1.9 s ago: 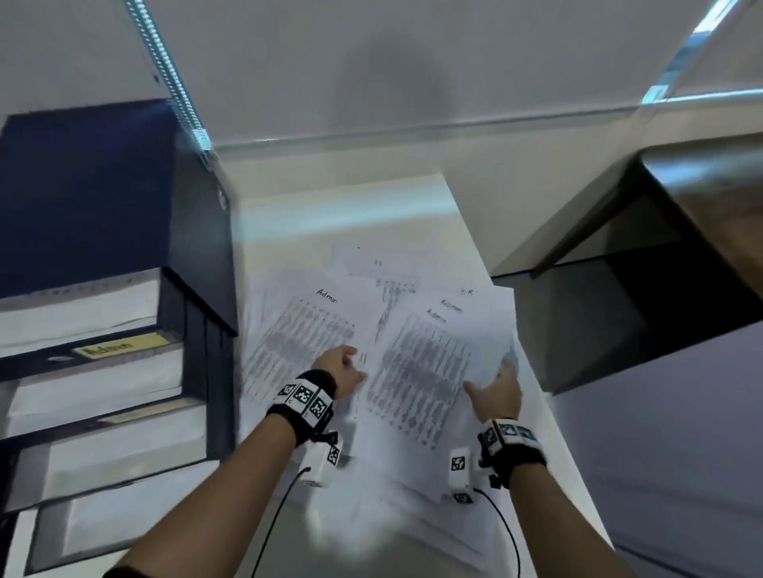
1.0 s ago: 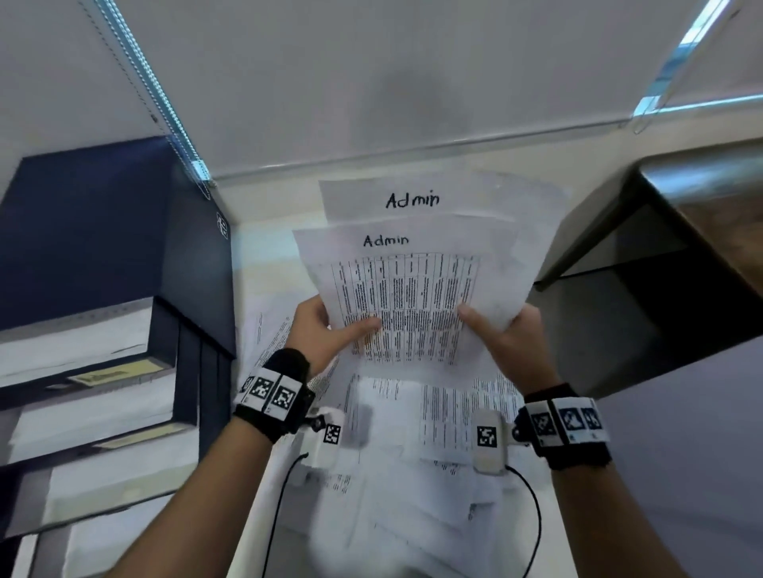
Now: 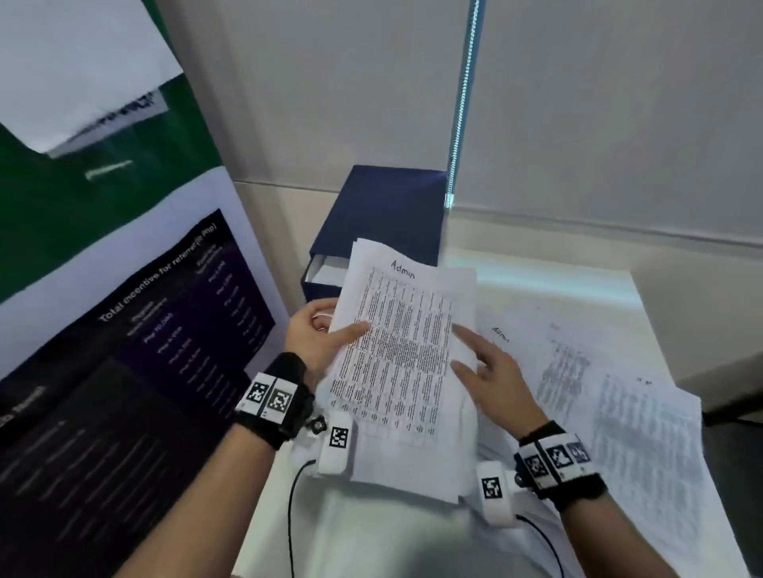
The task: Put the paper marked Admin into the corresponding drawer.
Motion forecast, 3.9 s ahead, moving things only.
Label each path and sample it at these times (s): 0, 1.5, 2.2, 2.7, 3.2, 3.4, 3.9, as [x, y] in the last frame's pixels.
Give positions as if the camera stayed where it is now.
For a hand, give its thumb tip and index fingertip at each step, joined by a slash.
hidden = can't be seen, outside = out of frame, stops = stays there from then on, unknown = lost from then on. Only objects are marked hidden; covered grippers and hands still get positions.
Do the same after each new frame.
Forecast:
printed sheets marked Admin: [399, 358] [372, 277] stops
printed sheet marked Admin: [498, 346] hidden [475, 361] [485, 371] [557, 408] [529, 410] [537, 358]
left hand: [367, 326]/[344, 306] [352, 273]/[338, 287] [493, 373]/[487, 355] [479, 376]/[453, 347] [470, 372]/[453, 354] [475, 378]/[453, 354] [509, 330]/[483, 325]
right hand: [455, 364]/[457, 323] [402, 278]/[404, 284] [501, 393]/[536, 399] [508, 384]/[530, 390] [619, 418]/[611, 416] [593, 409]/[588, 410] [592, 339]/[591, 347]

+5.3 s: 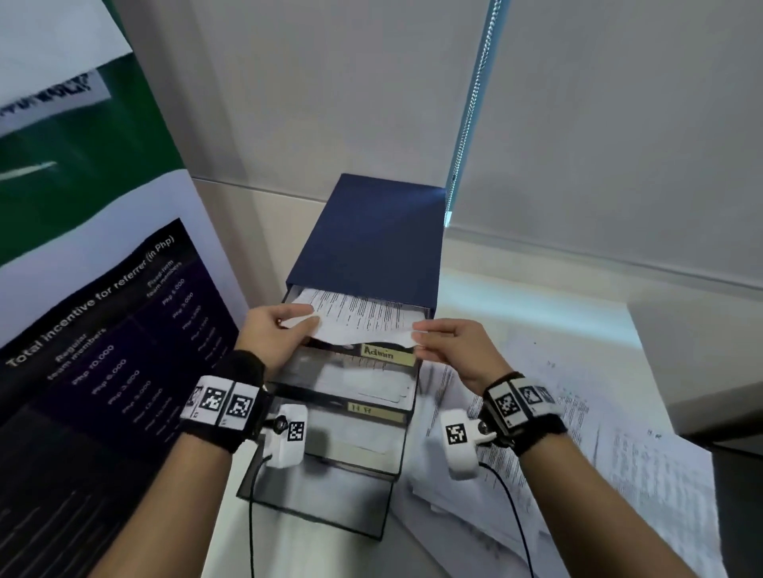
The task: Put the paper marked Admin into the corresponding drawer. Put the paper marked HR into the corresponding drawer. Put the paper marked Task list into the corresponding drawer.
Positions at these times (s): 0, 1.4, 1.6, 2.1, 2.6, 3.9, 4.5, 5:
printed sheet marked H.R in black: [477, 429] [534, 436] [559, 442] [544, 425] [527, 390] [340, 395] [356, 379] [347, 376]
printed sheet marked Task list: hidden [483, 414] [483, 414] [483, 414] [483, 414] [483, 414] [483, 414] [502, 428]
left hand: [318, 317]/[314, 310] [442, 422]/[431, 410] [451, 422]/[441, 403] [456, 405]/[443, 385] [478, 373]/[445, 328] [269, 410]/[275, 391] [319, 360]/[305, 356] [482, 444]/[462, 426]
right hand: [416, 340]/[416, 331] [587, 455]/[585, 458] [607, 463]/[604, 469] [581, 436]/[579, 447] [595, 403]/[629, 352] [392, 397]/[392, 380] [447, 378]/[444, 381] [502, 468]/[545, 458]

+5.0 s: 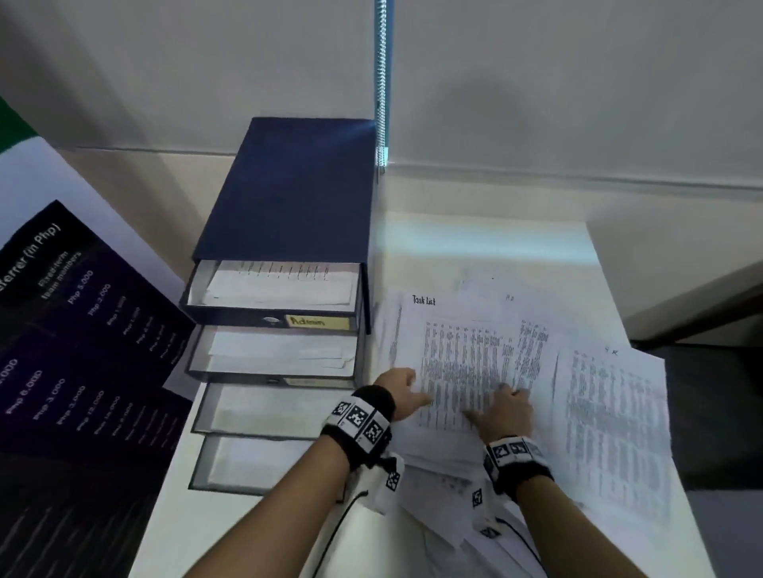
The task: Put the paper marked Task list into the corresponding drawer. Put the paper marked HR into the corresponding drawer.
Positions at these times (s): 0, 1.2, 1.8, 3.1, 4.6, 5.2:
printed sheet marked Task list: [459, 372] [488, 371] [524, 377] [258, 516] [296, 407] [282, 410]
printed sheet marked HR in red: hidden hidden hidden [461, 371] [461, 371] [444, 381]
left hand: [433, 395]/[415, 378] [454, 385]/[427, 373] [483, 393]/[472, 381] [170, 525]/[162, 476] [257, 415]/[259, 416] [424, 381]/[401, 376]
right hand: [462, 410]/[504, 392] [501, 419]/[516, 402] [555, 406]/[562, 406] [284, 559]/[281, 508] [425, 403]/[425, 406] [478, 401]/[484, 386]

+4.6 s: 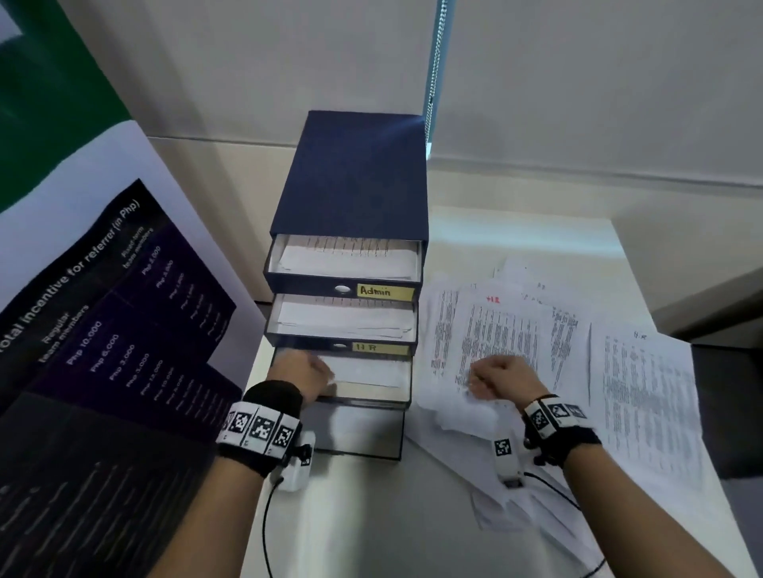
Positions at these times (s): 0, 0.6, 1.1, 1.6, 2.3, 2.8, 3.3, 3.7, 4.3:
printed sheet marked Task list: [358, 372] [342, 373] stops
printed sheet marked HR in red: [498, 348] [482, 360] [507, 354] [461, 359] [336, 348] [353, 315] [347, 320] stops
printed sheet marked IT: [444, 331] [444, 331] [444, 331] [444, 331] [444, 331] [444, 331] [471, 340] [486, 337] [532, 364]
left hand: [328, 374]/[328, 377] [469, 356]/[445, 353] [489, 341]/[476, 335] [425, 329]/[413, 303] [265, 388]/[269, 369] [320, 319]/[300, 311] [483, 354]/[489, 337] [466, 367]/[441, 358] [466, 361]/[449, 355]
right hand: [476, 372]/[475, 375] [519, 376]/[524, 363] [555, 362]/[563, 356] [536, 377]/[521, 347] [372, 367]/[378, 345] [403, 317]/[401, 315] [497, 384]/[535, 369] [523, 375]/[529, 381] [584, 373]/[588, 382]

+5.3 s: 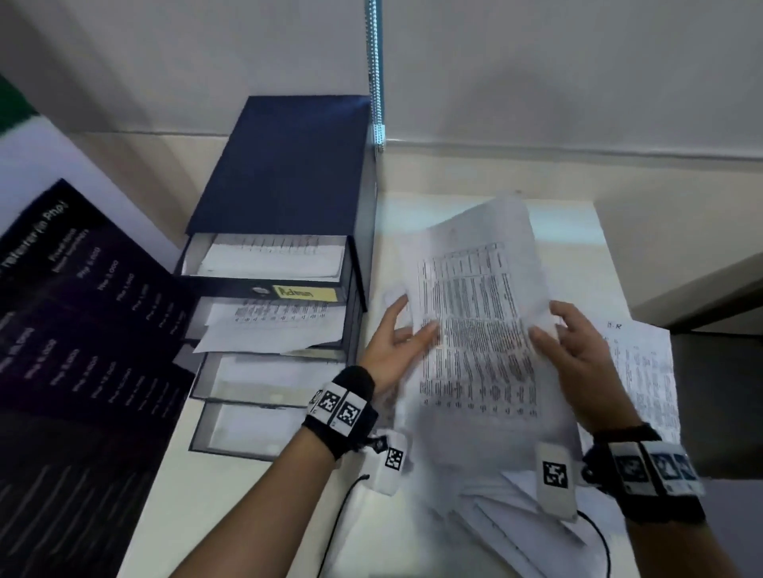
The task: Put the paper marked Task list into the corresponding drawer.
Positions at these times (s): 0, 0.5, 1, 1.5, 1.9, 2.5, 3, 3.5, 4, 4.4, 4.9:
printed sheet marked IT: [477, 331] [340, 549] [251, 499] [248, 454] [262, 449] [281, 435] [264, 431] stops
printed sheet faintly marked Task list: [444, 364] [444, 364] [444, 364] [444, 364] [444, 364] [444, 364] [454, 361] [461, 355] [326, 476] [252, 431] [274, 392]
left hand: [435, 325]/[405, 297] [299, 524]/[303, 479] [211, 497]/[214, 497] [215, 464]/[210, 459] [227, 438]/[213, 430] [255, 436]/[241, 434] [420, 405]/[412, 389] [428, 346]/[392, 325] [262, 456]/[278, 420] [186, 453]/[198, 428] [216, 408]/[223, 389]
right hand: [533, 330]/[528, 308] [384, 531]/[365, 508] [318, 480]/[301, 466] [313, 478]/[306, 461] [302, 463]/[311, 450] [414, 408]/[408, 404] [479, 407]/[512, 392] [499, 394]/[500, 363] [383, 484]/[365, 455] [311, 441]/[296, 423] [310, 425]/[308, 405]

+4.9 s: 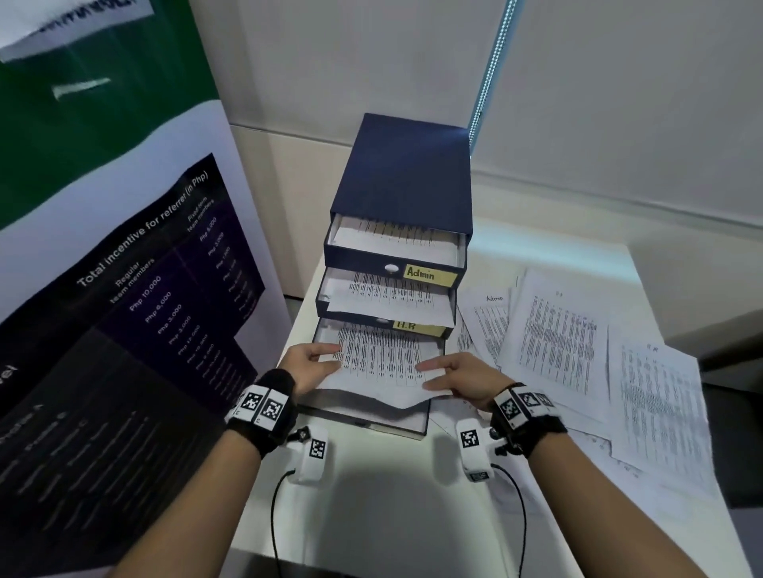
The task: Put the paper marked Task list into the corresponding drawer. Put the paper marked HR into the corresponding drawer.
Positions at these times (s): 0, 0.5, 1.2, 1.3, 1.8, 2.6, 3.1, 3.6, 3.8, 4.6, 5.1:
printed sheet faintly marked Task list: [379, 361] [383, 351] [386, 348] [391, 349] [365, 351] stops
printed sheets marked H.R.: [658, 411] [658, 411] [658, 411] [658, 411] [658, 411] [631, 405] [636, 409] [614, 316] [561, 354] [594, 333] [598, 339]
printed sheet marked IT: [560, 343] [560, 343] [560, 343] [560, 343] [554, 344] [516, 351] [518, 359] [483, 367] hidden hidden hidden
left hand: [338, 364]/[343, 350] [340, 361]/[345, 351] [371, 343]/[357, 342] [375, 349]/[358, 344] [523, 346]/[517, 331] [499, 332]/[494, 334] [496, 351]/[495, 343] [491, 366]/[488, 353] [477, 341]/[483, 355] [549, 328]/[553, 325] [575, 322]/[562, 321]
right hand: [427, 387]/[420, 371] [421, 362]/[422, 353] [384, 303]/[381, 303] [395, 306]/[390, 307] [571, 390]/[596, 387] [634, 401]/[695, 411] [661, 407]/[705, 404] [666, 316]/[664, 318] [624, 345]/[620, 340] [635, 347]/[645, 328] [623, 367]/[622, 361]

